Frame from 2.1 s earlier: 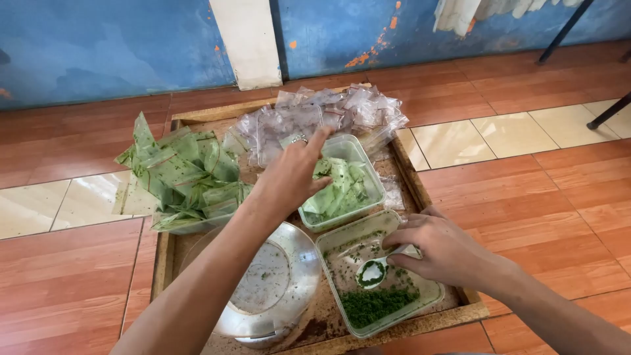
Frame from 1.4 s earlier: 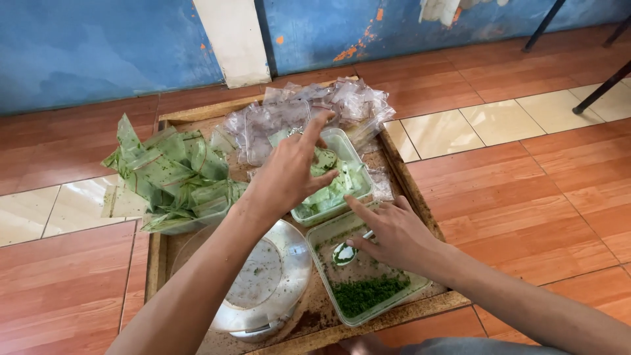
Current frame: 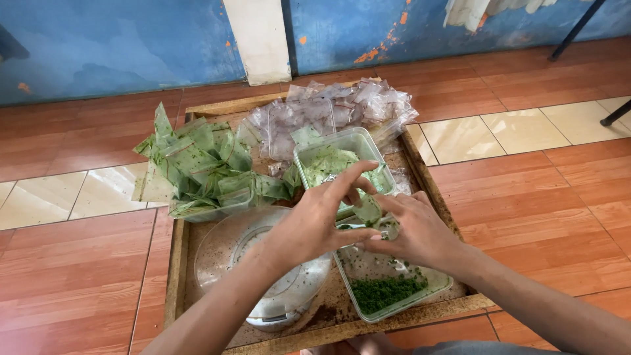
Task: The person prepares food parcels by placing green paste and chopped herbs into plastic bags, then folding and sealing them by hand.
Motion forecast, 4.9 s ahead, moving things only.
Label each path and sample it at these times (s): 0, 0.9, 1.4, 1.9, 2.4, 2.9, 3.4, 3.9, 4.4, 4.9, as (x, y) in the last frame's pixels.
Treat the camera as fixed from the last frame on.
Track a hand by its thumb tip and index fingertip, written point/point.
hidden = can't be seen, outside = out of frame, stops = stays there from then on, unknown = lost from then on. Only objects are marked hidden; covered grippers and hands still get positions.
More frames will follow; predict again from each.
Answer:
small white plastic spoon: (387, 229) hidden hidden (379, 271) (389, 273) (388, 281) (384, 279) (379, 278) (375, 277) (380, 266)
small green-stained zip bag: (367, 209) (383, 222) (363, 216) (364, 214) (369, 218) (369, 220) (370, 220) (368, 220) (363, 213) (357, 213)
left hand: (374, 237)/(375, 164) (387, 223)/(335, 140) (368, 216)/(317, 140) (374, 234)/(324, 148) (382, 242)/(336, 152) (386, 242)/(340, 152) (385, 244)/(342, 154) (382, 241)/(340, 155) (380, 240)/(308, 147) (372, 235)/(306, 147)
right hand: (354, 248)/(366, 200) (423, 221)/(392, 212) (378, 241)/(383, 241) (393, 261)/(384, 265) (397, 260)/(397, 267) (397, 269)/(392, 276) (390, 253)/(383, 256) (382, 269)/(385, 273) (383, 274)/(379, 279) (395, 263)/(387, 264)

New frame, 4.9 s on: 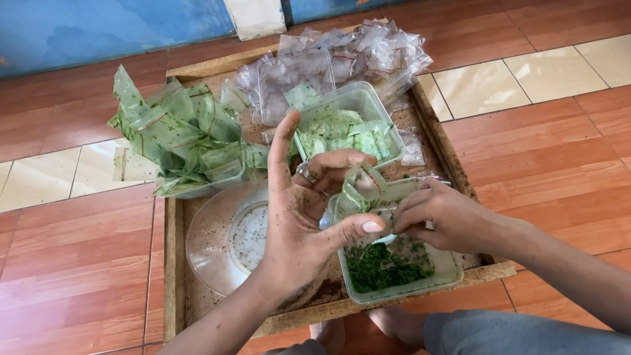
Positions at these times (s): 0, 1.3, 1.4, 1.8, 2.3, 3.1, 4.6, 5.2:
small white plastic spoon: (388, 239) hidden hidden hidden (364, 264) (366, 271) (449, 181) (434, 190)
small green-stained zip bag: (359, 194) (359, 213) (356, 215) (347, 218) (370, 210) (378, 210) (381, 219) (395, 222)
left hand: (377, 222)/(294, 114) (375, 243)/(334, 124) (371, 248)/(335, 129) (364, 250)/(330, 132) (387, 240)/(344, 130) (391, 243)/(348, 134) (402, 245)/(364, 150) (405, 245)/(370, 155)
right hand: (405, 235)/(397, 236) (339, 223)/(320, 174) (334, 222)/(315, 177) (328, 214)/(312, 177) (334, 220)/(320, 188) (386, 232)/(388, 215) (481, 182)/(483, 169) (473, 193)/(479, 182)

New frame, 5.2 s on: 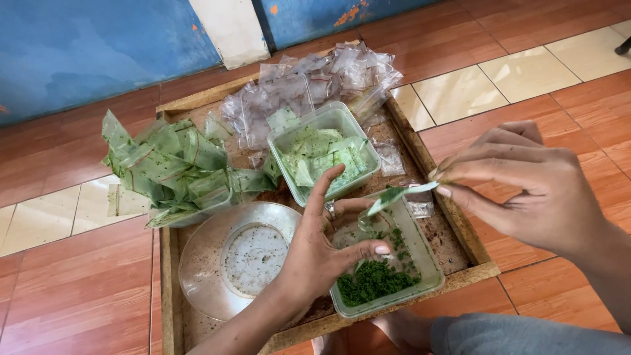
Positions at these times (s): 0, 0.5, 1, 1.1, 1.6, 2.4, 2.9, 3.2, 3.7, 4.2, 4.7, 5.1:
small white plastic spoon: (402, 193) (415, 183) (410, 184) (411, 177) (394, 201) (394, 223) (362, 225) (345, 226) (336, 233) (348, 271) stops
small green-stained zip bag: (372, 227) (367, 229) (364, 231) (366, 232) (363, 239) (357, 223) (357, 225) (356, 224) (345, 227) (350, 225) stops
left hand: (382, 248)/(343, 166) (373, 252)/(339, 164) (379, 254)/(344, 167) (382, 254)/(341, 165) (385, 258)/(343, 170) (372, 250)/(320, 158) (372, 256)/(324, 158) (370, 255)/(322, 156) (358, 257)/(312, 157) (364, 253)/(313, 154) (362, 251)/(313, 155) (361, 249)/(307, 155)
right hand: (438, 192)/(440, 182) (448, 186)/(443, 171) (446, 182)/(437, 170) (448, 174)/(447, 161) (424, 193)/(423, 186) (418, 220)/(398, 210) (397, 231)/(399, 233) (386, 239)/(400, 252) (362, 234)/(343, 224) (382, 246)/(403, 259) (371, 252)/(391, 259) (371, 252)/(386, 258)

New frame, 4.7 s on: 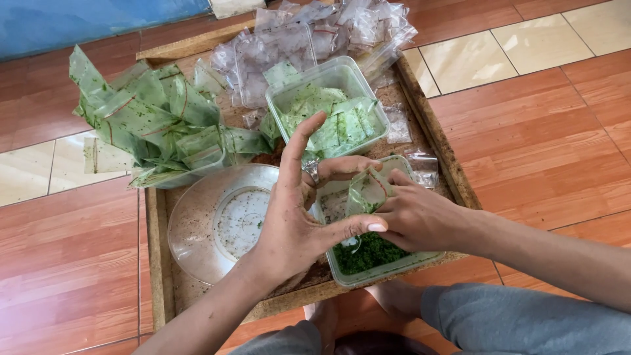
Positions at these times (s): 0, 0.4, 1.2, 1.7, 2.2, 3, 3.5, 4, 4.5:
small white plastic spoon: (353, 241) (352, 241) (372, 213) (416, 136) (395, 159) (405, 156) (386, 195) (393, 219) (401, 243)
small green-stained zip bag: (367, 194) (363, 192) (360, 187) (355, 190) (357, 191) (347, 178) (353, 187) stops
left hand: (378, 225)/(327, 115) (377, 223)/(320, 114) (371, 211)/(312, 108) (361, 200)/(308, 111) (372, 208)/(318, 121) (354, 199)/(287, 104) (364, 211)/(305, 110) (364, 216)/(308, 112) (362, 217)/(308, 111)
right hand: (373, 225)/(393, 233) (373, 225)/(389, 232) (390, 201)/(377, 197) (449, 140)/(444, 120) (432, 159)/(432, 144) (439, 156)/(424, 152) (411, 199)/(391, 186) (395, 223)/(403, 222) (405, 224)/(403, 222)

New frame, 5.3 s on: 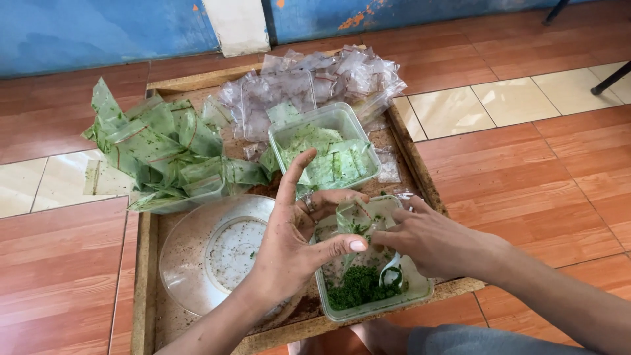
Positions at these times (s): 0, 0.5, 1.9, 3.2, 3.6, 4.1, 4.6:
small white plastic spoon: (393, 267) (399, 258) (427, 170) (363, 260) (357, 277) (345, 275) (344, 283)
small green-stained zip bag: (353, 223) (350, 222) (340, 227) (368, 230) (362, 238) (367, 242) (377, 237)
left hand: (362, 246)/(315, 149) (357, 246)/(312, 151) (331, 205)/(305, 136) (405, 228)/(386, 159) (406, 259)/(384, 180) (412, 260)/(392, 183) (420, 255)/(401, 177)
right hand: (423, 247)/(379, 247) (420, 235)/(396, 233) (451, 168)/(437, 156) (356, 248)/(379, 245) (361, 260)/(349, 243) (355, 255)/(349, 252) (346, 271)/(339, 247)

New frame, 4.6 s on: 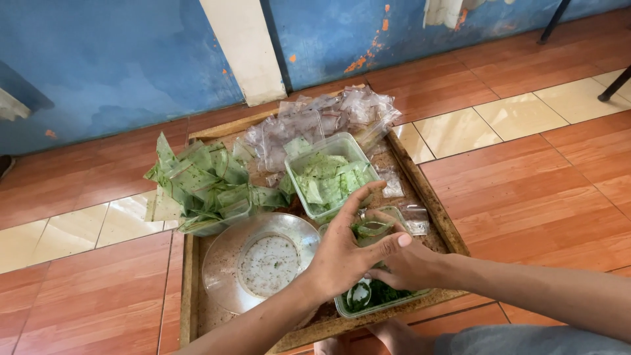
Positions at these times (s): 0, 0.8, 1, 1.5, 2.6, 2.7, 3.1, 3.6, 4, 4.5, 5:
small white plastic spoon: (361, 290) (370, 265) (388, 231) (390, 180) (357, 244) (362, 236) (353, 228) (396, 198) (376, 236) (349, 263) (357, 278)
small green-stained zip bag: (373, 231) (352, 222) (346, 223) (354, 224) hidden hidden (347, 221) (340, 231) (308, 207) (329, 221) (333, 224)
left hand: (406, 240)/(388, 182) (384, 230)/(360, 174) (385, 236)/(366, 179) (390, 236)/(353, 177) (379, 243)/(375, 178) (377, 244)/(374, 178) (368, 232)/(358, 177) (356, 203)/(315, 142) (352, 206)/(297, 130) (374, 226)/(332, 147) (378, 237)/(337, 155)
right hand: (362, 278)/(355, 258) (375, 254)/(369, 254) (395, 219)/(394, 217) (407, 176)/(402, 166) (360, 245)/(366, 252) (364, 242)/(364, 244) (371, 245)/(367, 238) (414, 198)/(390, 186) (392, 222)/(374, 223) (364, 237)/(380, 251) (363, 256)/(379, 261)

